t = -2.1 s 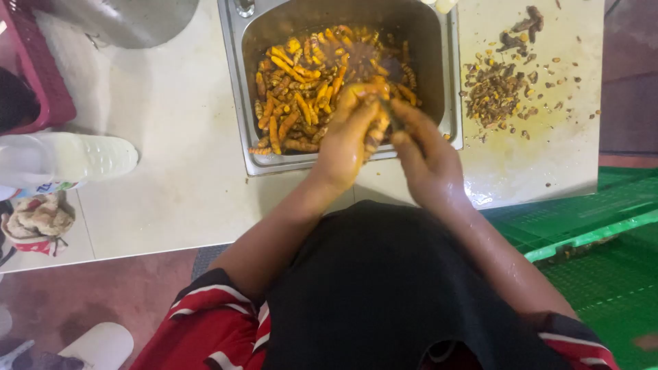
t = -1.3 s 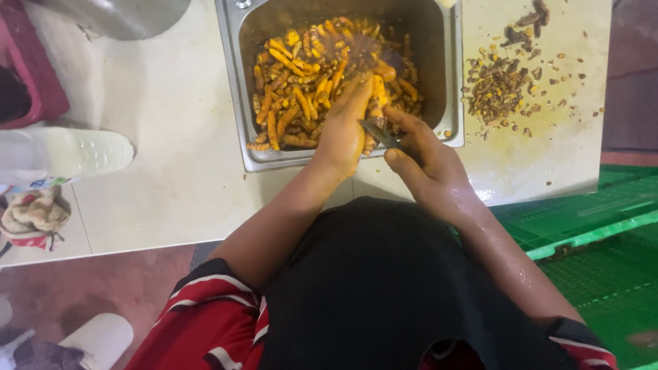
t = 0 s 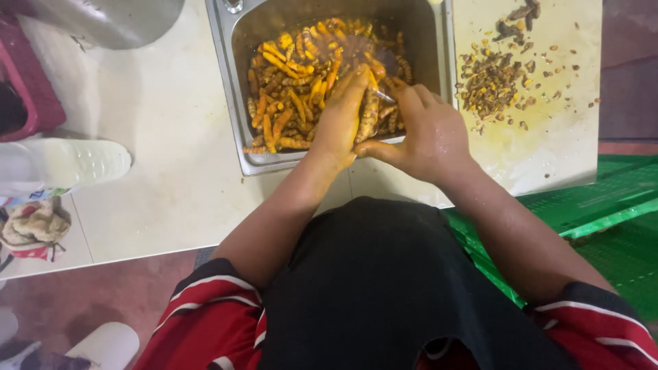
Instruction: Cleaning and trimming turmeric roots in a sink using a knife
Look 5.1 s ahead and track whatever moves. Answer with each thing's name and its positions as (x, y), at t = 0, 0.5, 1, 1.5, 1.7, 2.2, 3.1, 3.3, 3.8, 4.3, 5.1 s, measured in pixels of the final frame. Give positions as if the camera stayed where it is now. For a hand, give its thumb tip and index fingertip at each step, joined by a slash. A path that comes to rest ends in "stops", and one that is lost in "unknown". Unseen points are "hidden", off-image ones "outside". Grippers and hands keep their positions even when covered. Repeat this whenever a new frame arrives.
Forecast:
black-handled knife: (387, 98) (377, 141) (373, 147) (387, 138) (385, 136) (363, 154) (397, 140) (397, 139) (396, 136) (400, 140) hidden
large branched turmeric root: (368, 109) (366, 104) (370, 108) (369, 105) (370, 107) (368, 117) (386, 108) (400, 98) (390, 97) (387, 105) (385, 111)
left hand: (363, 74)/(378, 68) (354, 79)/(358, 69) (364, 76)/(377, 78) (354, 81)/(360, 79) (361, 77)/(373, 85) (374, 88)/(372, 96) (391, 86)/(393, 97) (409, 76)/(410, 88) (392, 77)/(395, 84) (388, 80)/(401, 81) (388, 83)/(405, 81)
right hand: (357, 153)/(390, 80) (357, 146)/(375, 140) (360, 150)/(383, 147) (368, 143)/(384, 129) (363, 147)/(386, 131) (359, 160)/(377, 155) (376, 150)/(394, 138) (383, 143)/(409, 126) (386, 146)/(401, 137) (374, 145)/(397, 133) (370, 154)/(410, 143)

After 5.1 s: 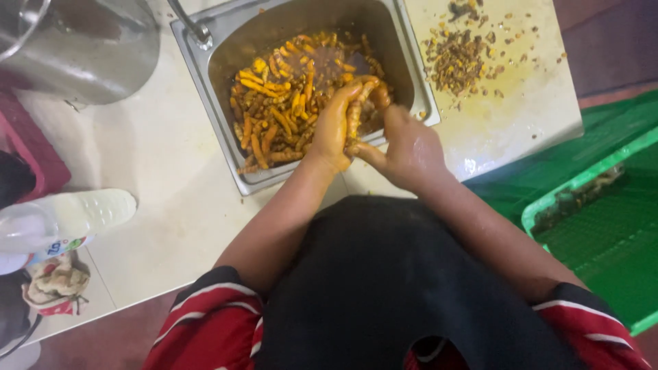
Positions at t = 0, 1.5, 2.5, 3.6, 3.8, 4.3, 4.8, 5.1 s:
black-handled knife: hidden hidden (369, 112) (367, 133) (371, 100) (454, 126) (494, 103) (494, 104)
large branched turmeric root: (358, 109) (352, 100) (361, 89) (358, 106) (360, 108) hidden hidden hidden
left hand: (355, 83)/(370, 77) (345, 73)/(361, 71) (348, 66)/(359, 74) (355, 68)/(355, 71) (363, 75)/(364, 73) (277, 70)/(275, 70) (292, 60)/(290, 56) (302, 55)/(294, 73)
right hand: (352, 151)/(387, 133) (423, 94)/(461, 45) (361, 117)/(376, 122) (353, 142)/(378, 136) (350, 139)/(382, 116) (457, 63)/(436, 87) (502, 88)/(490, 85) (512, 83)/(493, 96)

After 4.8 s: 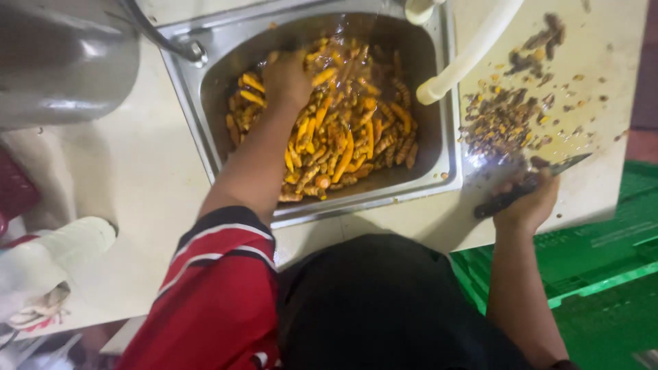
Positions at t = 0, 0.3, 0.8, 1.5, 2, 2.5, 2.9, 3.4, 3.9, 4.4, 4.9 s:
black-handled knife: (531, 185) (529, 182) (535, 180) (419, 200) (420, 194) (494, 195) (523, 180) (524, 179) (492, 203) (437, 245) (437, 242)
small turmeric root: hidden hidden (365, 71) (390, 174) (399, 182) hidden hidden hidden hidden hidden hidden
short ringed turmeric root: hidden hidden hidden hidden hidden hidden hidden hidden (382, 137) (413, 227) (414, 224)
left hand: (307, 70)/(305, 62) (319, 79)/(307, 97) (369, 84)/(370, 71) (401, 184)/(412, 160) (411, 193)/(425, 179) (342, 119)/(337, 72) (393, 153)/(386, 138) (408, 140)/(401, 124) (388, 135)/(398, 123) (399, 229)/(418, 214) (392, 229)/(410, 209)
right hand: (545, 171)/(532, 164) (558, 165)/(531, 173) (537, 162)/(533, 169) (412, 211)/(421, 167) (420, 209)/(426, 176) (514, 156)/(531, 120) (530, 164)/(526, 152) (530, 165)/(522, 150) (527, 167)/(524, 148) (432, 259)/(442, 211) (437, 259)/(444, 212)

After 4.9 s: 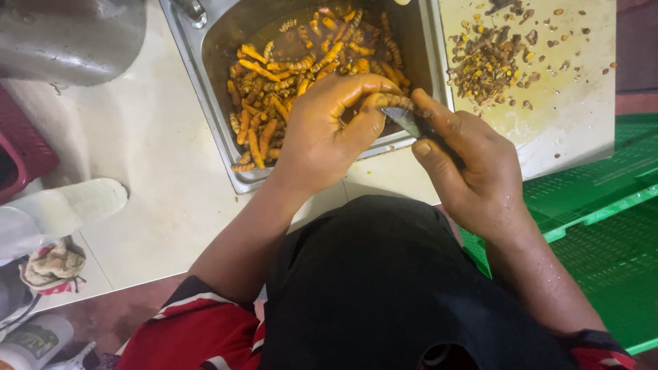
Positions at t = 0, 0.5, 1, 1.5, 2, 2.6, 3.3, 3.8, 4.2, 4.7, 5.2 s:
black-handled knife: (419, 127) (483, 90) (408, 103) (449, 130) (439, 91) (413, 108) (402, 135) (403, 122) (395, 141) (463, 128) (520, 117)
short ringed turmeric root: (394, 102) (366, 76) (386, 74) (388, 79) (392, 100) (395, 114) (388, 114) (388, 126) (382, 126) (376, 130) hidden
left hand: (374, 108)/(389, 88) (359, 77)/(379, 64) (390, 77)/(407, 73) (390, 91)/(398, 67) (384, 91)/(397, 63) (392, 95)/(399, 78) (390, 93)/(388, 91) (396, 98)/(389, 100) (393, 97)/(381, 107) (380, 98)/(371, 117) (295, 71)/(300, 68)
right hand: (421, 144)/(423, 96) (480, 98)/(486, 63) (409, 119)/(413, 74) (450, 92)/(454, 52) (439, 107)/(427, 78) (380, 140)/(414, 103) (382, 144)/(402, 128) (376, 153)/(405, 124) (373, 148)/(395, 138) (387, 139)/(395, 141) (541, 91)/(513, 108)

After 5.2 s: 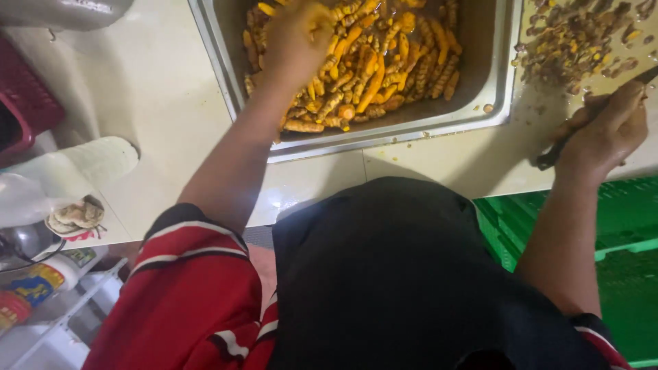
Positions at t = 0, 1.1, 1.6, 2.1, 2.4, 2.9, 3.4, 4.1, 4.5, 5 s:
black-handled knife: (596, 118) (593, 134) (581, 132) (596, 127) (595, 130) (595, 130) (608, 125) (607, 119) (453, 159) (460, 129)
slender turmeric root: hidden hidden hidden hidden hidden hidden hidden hidden (423, 117) (419, 141)
heap of turmeric roots: (355, 62) (361, 44) (361, 44) (368, 37) (340, 41) (350, 49) (352, 52) (309, 131) stops
left hand: (324, 26)/(330, 23) (448, 53)/(426, 52) (322, 58)/(330, 26) outside (451, 76)/(429, 75) (368, 95)/(321, 65) outside (383, 63)/(398, 51) (418, 137)/(436, 120) (412, 151)/(424, 147)
right hand: (637, 90)/(589, 103) (612, 104)/(608, 109) (608, 100)/(595, 123) (617, 102)/(613, 105) (614, 101)/(610, 106) (608, 101)/(610, 106) (618, 98)/(615, 111) (593, 121)/(645, 74) (460, 179)/(474, 123) (469, 156)/(470, 110)

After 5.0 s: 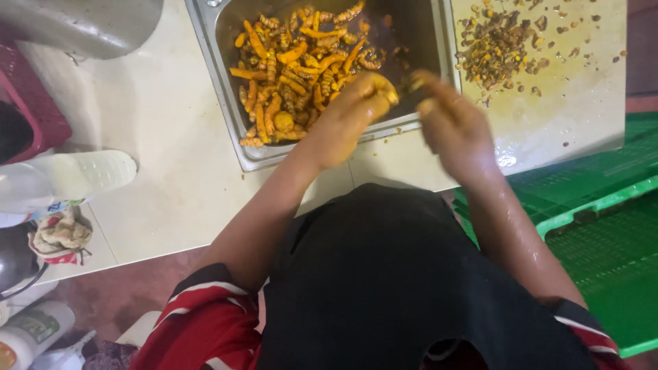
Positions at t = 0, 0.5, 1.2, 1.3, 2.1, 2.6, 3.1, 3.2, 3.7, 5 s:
black-handled knife: (419, 88) (415, 94) (408, 103) (408, 101) (478, 102) (513, 102) (491, 110) (495, 112) (497, 125) (452, 142)
slender turmeric root: (389, 95) (367, 87) (361, 94) (365, 93) (345, 86) hidden hidden hidden hidden hidden
left hand: (384, 101)/(393, 103) (359, 69)/(367, 73) (354, 64)/(382, 63) (351, 60)/(385, 66) (330, 57)/(347, 68) (270, 88)/(275, 80) (296, 66)/(277, 45) (314, 82)/(299, 55) (311, 72)/(313, 54) (368, 51)/(392, 50)
right hand: (430, 106)/(425, 75) (462, 95)/(478, 50) (408, 116)/(400, 90) (410, 113)/(402, 96) (454, 86)/(436, 108) (499, 96)/(508, 80) (498, 90)/(479, 89) (508, 87)/(479, 99) (510, 99)/(488, 118) (453, 96)/(438, 70)

